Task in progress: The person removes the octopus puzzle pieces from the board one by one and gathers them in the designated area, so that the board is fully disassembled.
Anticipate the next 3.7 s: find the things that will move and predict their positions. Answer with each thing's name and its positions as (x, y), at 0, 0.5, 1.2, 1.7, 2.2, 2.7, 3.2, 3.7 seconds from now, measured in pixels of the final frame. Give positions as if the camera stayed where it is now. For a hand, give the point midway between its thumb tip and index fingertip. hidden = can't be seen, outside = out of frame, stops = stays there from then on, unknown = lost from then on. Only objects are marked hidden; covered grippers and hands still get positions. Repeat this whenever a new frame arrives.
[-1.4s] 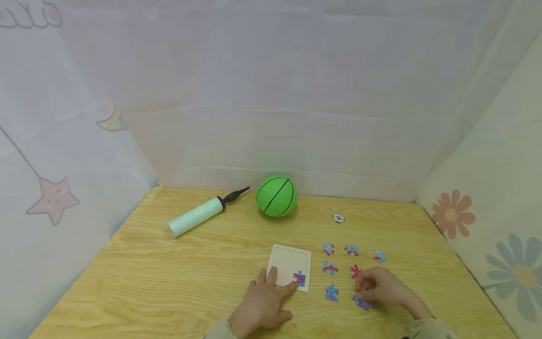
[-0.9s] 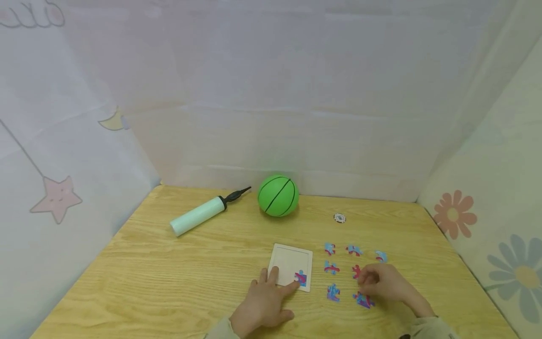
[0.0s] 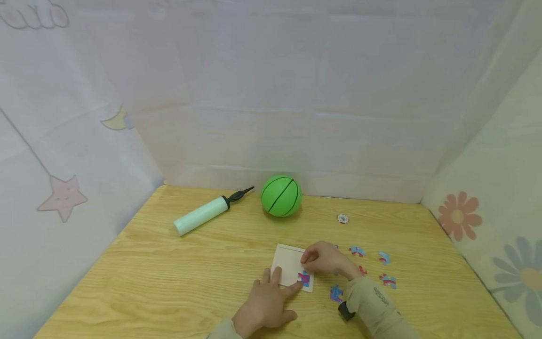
purple and blue corner puzzle piece: (303, 279) (303, 279) (303, 280) (304, 280) (312, 278) (340, 273) (379, 292) (398, 310)
right hand: (298, 266) (298, 272) (298, 272) (297, 272) (308, 270) (338, 269) (377, 285) (390, 301)

